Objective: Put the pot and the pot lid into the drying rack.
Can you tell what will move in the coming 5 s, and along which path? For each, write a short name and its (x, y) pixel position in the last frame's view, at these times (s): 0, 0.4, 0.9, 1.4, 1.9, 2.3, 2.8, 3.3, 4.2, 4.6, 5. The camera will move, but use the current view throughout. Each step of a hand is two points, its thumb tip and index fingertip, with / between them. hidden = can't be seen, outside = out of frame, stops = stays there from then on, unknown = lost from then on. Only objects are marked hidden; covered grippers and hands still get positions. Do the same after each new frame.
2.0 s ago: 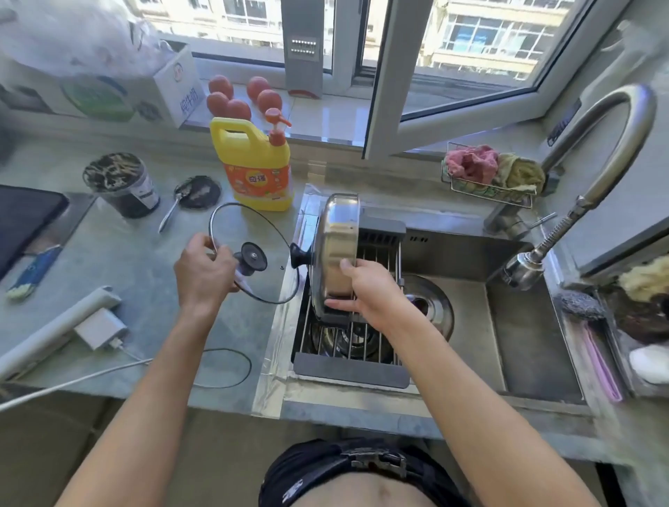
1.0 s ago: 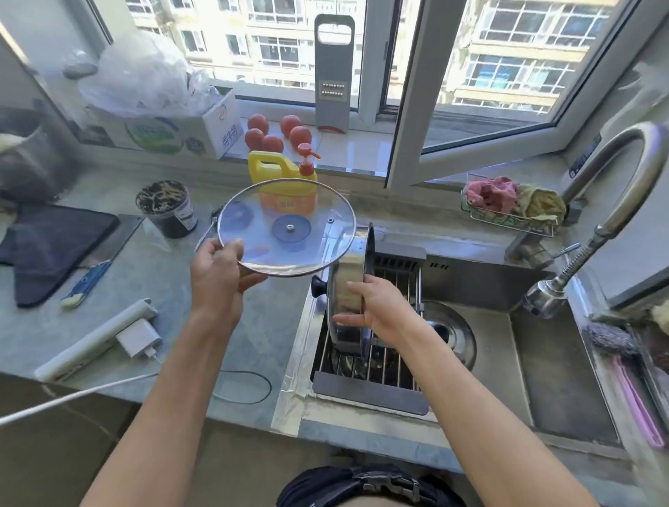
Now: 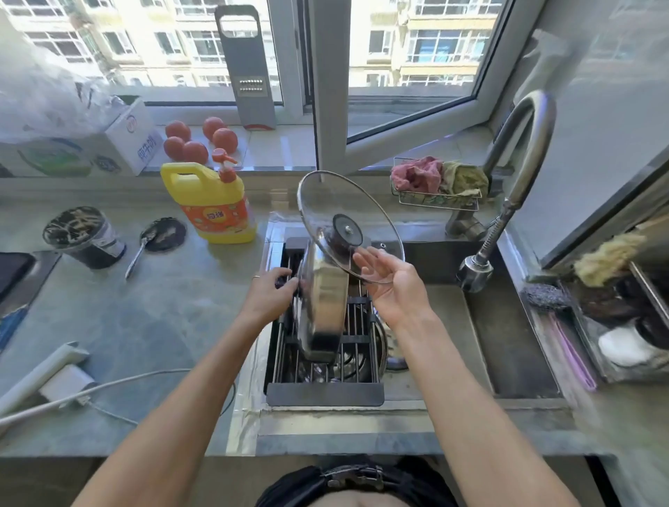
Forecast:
stainless steel pot: (322, 298) (311, 295) (297, 293) (301, 282) (305, 291) (303, 289) (305, 286) (301, 291) (295, 291) stops
small glass lid with black knob: (348, 228) (347, 215) (363, 239) (371, 282) (336, 284) (330, 280) (350, 291) (365, 291) (392, 286) (351, 276) (367, 289)
left hand: (298, 281)/(291, 274) (325, 266)/(291, 244) (294, 288)/(273, 237) (285, 272)/(274, 221) (297, 292)/(289, 242) (313, 279)/(306, 243) (324, 287)/(314, 257) (323, 286)/(299, 253) (368, 283)/(369, 289) (348, 284)/(355, 295) (376, 290)/(376, 289)
right hand: (373, 255)/(363, 251) (371, 242)/(361, 239) (390, 261)/(380, 258) (394, 295)/(388, 294) (357, 277)/(352, 281) (351, 272)/(345, 277) (372, 286)/(367, 288) (391, 287)/(385, 290) (406, 290)/(414, 263) (411, 311)/(413, 299) (428, 322)/(428, 314)

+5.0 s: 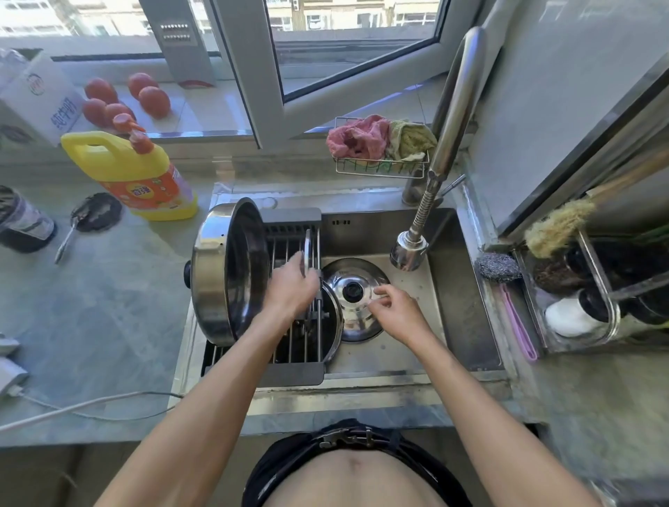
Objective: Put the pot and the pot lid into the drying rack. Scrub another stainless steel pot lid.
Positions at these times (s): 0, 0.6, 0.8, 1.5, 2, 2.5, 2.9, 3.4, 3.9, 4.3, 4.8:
small glass lid with black knob: (307, 267) (324, 266) (321, 280) stops
domed stainless steel lid: (352, 296) (352, 296) (352, 296) (359, 297) (382, 303) (419, 288) (420, 296) (436, 302) (415, 285) (426, 318) (431, 341)
steel wool scrubber with purple handle: (506, 290) (506, 290) (506, 290) (506, 290) (506, 290) (505, 275) (503, 275) (499, 264) (493, 252) (492, 262) (507, 309)
left hand: (311, 269)/(313, 268) (342, 276)/(316, 252) (338, 289)/(340, 284) (365, 310)/(363, 291) (381, 303)/(374, 299) (403, 276)/(400, 276) (415, 284)/(410, 285) (428, 278)/(417, 267) (395, 257)/(392, 270) (422, 291)/(416, 293) (440, 318)/(427, 319)
right hand: (369, 300)/(372, 291) (372, 292)/(373, 294) (390, 297)/(391, 296) (450, 318)/(450, 317) (481, 309)/(479, 309) (510, 299)/(508, 286) (521, 295)/(514, 285) (501, 285)/(501, 282) (493, 275)/(500, 270) (499, 294)/(506, 285) (520, 335)/(514, 320)

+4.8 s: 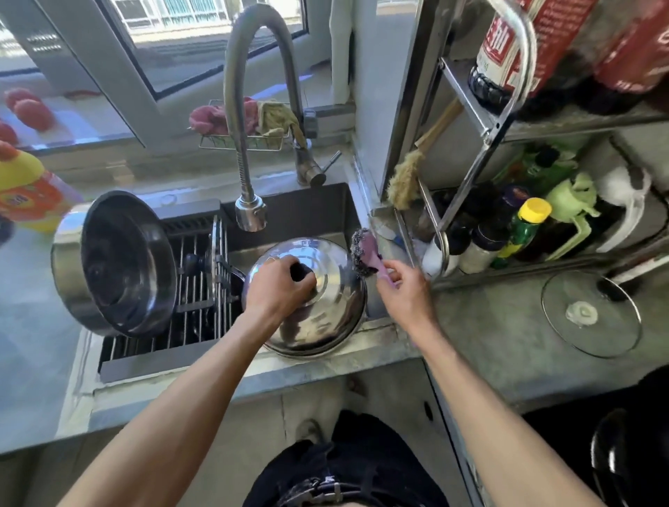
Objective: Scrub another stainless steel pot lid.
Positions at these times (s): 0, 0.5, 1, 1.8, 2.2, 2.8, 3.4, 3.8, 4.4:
domed stainless steel lid: (304, 295) (293, 317) (292, 313) (291, 314) (291, 316) (290, 315) (291, 317) (292, 314) (293, 311)
steel wool scrubber with purple handle: (371, 256) (327, 281) (322, 284) (319, 285) (316, 285) (323, 294) (327, 261) (313, 268) (304, 260)
left hand: (310, 273)/(301, 276) (302, 305)/(286, 289) stops
right hand: (381, 276)/(378, 265) (339, 293)/(327, 275) (342, 289)/(325, 278) (342, 295)/(327, 279) (338, 296)/(324, 277) (344, 305)/(330, 287) (345, 269)/(343, 276) (340, 272)/(337, 276) (328, 260)/(328, 266)

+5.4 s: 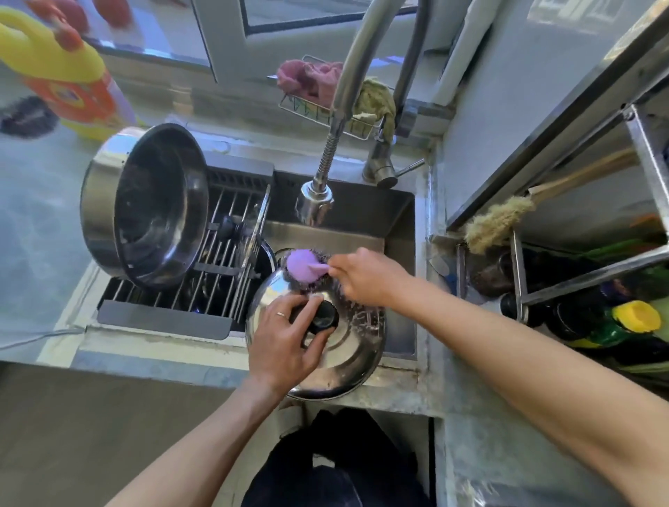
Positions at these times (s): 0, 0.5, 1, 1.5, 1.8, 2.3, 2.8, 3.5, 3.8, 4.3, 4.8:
domed stainless steel lid: (317, 326) (319, 327) (319, 324) (321, 324) (322, 324) (322, 322) (329, 328) (333, 340) stops
steel wool scrubber with purple handle: (310, 268) (328, 280) (357, 287) (337, 245) (385, 280) (370, 264) (402, 278) (363, 299) (355, 295) (351, 296) (347, 289)
left hand: (327, 325)/(316, 297) (327, 325)/(316, 298) (328, 323)/(317, 295) (328, 323)/(316, 295) (328, 322)/(316, 296) (330, 320)/(317, 293) (347, 305)/(327, 290) (337, 339)/(338, 311) (336, 337)/(333, 318) (338, 336)/(340, 318) (340, 336)/(343, 318)
right hand: (340, 269)/(342, 277) (354, 286)/(356, 297) (380, 295)/(378, 305) (358, 256)/(353, 256) (403, 295)/(400, 309) (390, 282)/(382, 283) (418, 294)/(409, 305) (386, 319)/(369, 301) (391, 313)/(373, 302) (387, 310)/(374, 305) (384, 297)/(377, 296)

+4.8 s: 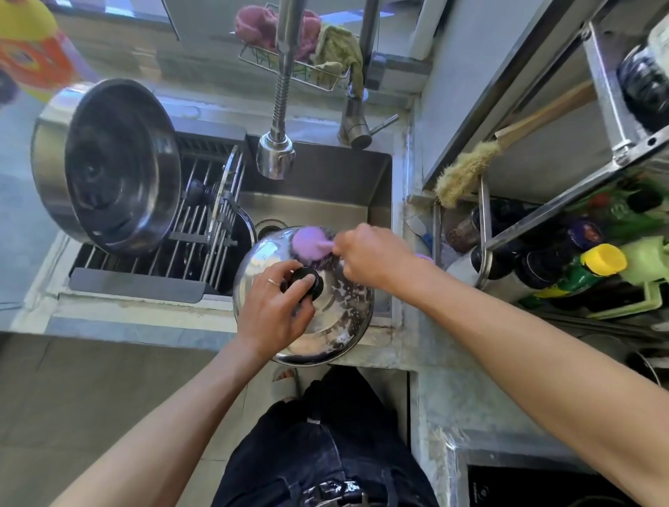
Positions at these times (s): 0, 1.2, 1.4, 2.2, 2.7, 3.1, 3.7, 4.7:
steel wool scrubber with purple handle: (316, 246) (348, 249) (362, 248) (334, 227) (318, 224) (352, 221) (341, 263) (351, 261)
left hand: (310, 293)/(311, 274) (311, 293)/(312, 273) (312, 292)/(312, 273) (312, 290)/(312, 271) (311, 291)/(311, 271) (320, 282)/(322, 263) (309, 284)/(321, 277) (302, 299)/(317, 283)
right hand: (352, 252)/(346, 253) (369, 262)/(366, 261) (382, 269)/(376, 263) (356, 240)/(353, 242) (345, 229)/(346, 235) (363, 225)/(374, 255) (362, 284)/(357, 289) (376, 274)/(368, 274)

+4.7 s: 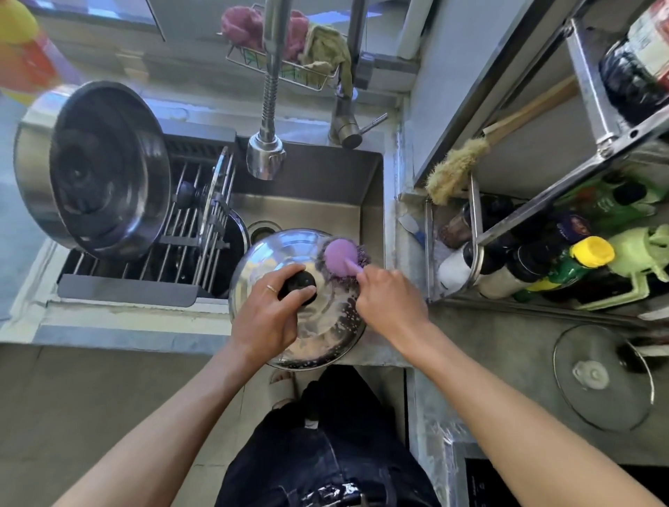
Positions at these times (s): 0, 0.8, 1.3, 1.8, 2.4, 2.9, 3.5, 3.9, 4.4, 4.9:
steel wool scrubber with purple handle: (345, 260) (316, 252) (296, 248) (303, 245) (344, 228) (378, 226) (346, 241) (322, 266) (328, 277) (305, 249)
left hand: (297, 300)/(311, 283) (297, 302)/(312, 285) (298, 298)/(313, 283) (297, 295)/(313, 283) (301, 295)/(315, 282) (297, 281)/(312, 270) (293, 300)/(304, 298) stops
right hand: (369, 272)/(362, 273) (347, 252)/(349, 261) (325, 248)/(331, 255) (331, 242)/(336, 251) (360, 236)/(364, 246) (387, 234)/(398, 263) (364, 248)/(364, 259) (353, 277)/(344, 275) (353, 292)/(348, 292) (339, 258)/(338, 263)

